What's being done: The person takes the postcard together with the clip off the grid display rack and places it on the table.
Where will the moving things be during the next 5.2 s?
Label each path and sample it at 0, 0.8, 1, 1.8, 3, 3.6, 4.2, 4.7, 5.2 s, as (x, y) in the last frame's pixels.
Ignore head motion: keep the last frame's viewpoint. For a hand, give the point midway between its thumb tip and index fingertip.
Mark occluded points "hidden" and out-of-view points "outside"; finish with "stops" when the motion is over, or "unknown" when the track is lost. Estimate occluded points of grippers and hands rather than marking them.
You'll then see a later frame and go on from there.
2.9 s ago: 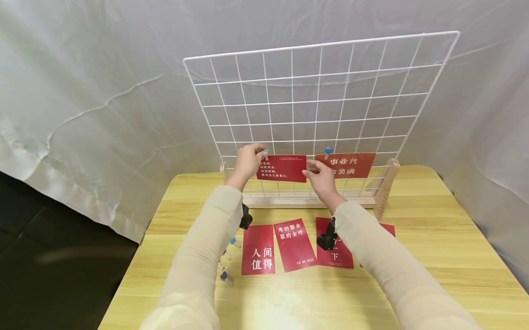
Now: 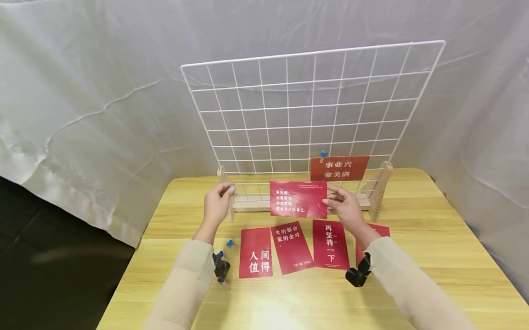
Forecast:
crimson postcard with four lines of small text: (298, 199) (324, 226) (332, 236) (347, 281) (355, 294) stops
light blue heart clip: (232, 189) (212, 224) (210, 234) (199, 264) (208, 270) (208, 268) stops
left hand: (236, 186) (216, 221) (213, 231) (200, 261) (204, 265) (204, 263) (204, 261) (213, 241) (235, 216)
right hand: (326, 192) (353, 220) (359, 230) (376, 274) (385, 288) (384, 284) (380, 274) (368, 250) (364, 228)

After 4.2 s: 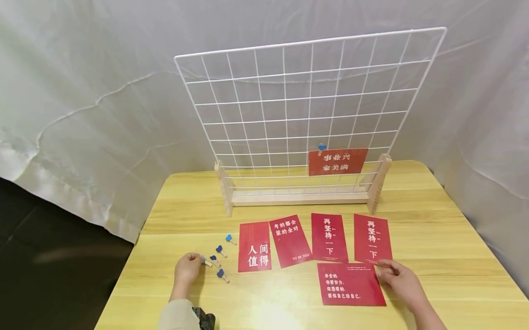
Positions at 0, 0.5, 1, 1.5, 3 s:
left hand: (203, 256) (212, 236) (233, 211) (259, 192) (326, 147)
right hand: (379, 267) (366, 243) (363, 222) (361, 200) (365, 163)

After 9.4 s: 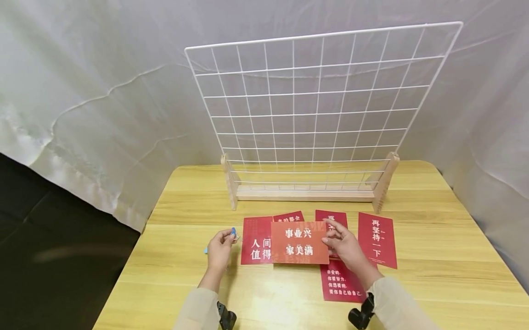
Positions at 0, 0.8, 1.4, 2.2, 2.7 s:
orange-red postcard with two lines of large text: (300, 242) (292, 261) (290, 269) (286, 284) (285, 290)
bright blue heart clip: (234, 232) (217, 249) (203, 257) (204, 261) (206, 262)
left hand: (234, 233) (217, 248) (203, 255) (204, 259) (205, 260)
right hand: (325, 227) (314, 244) (310, 251) (308, 263) (307, 267)

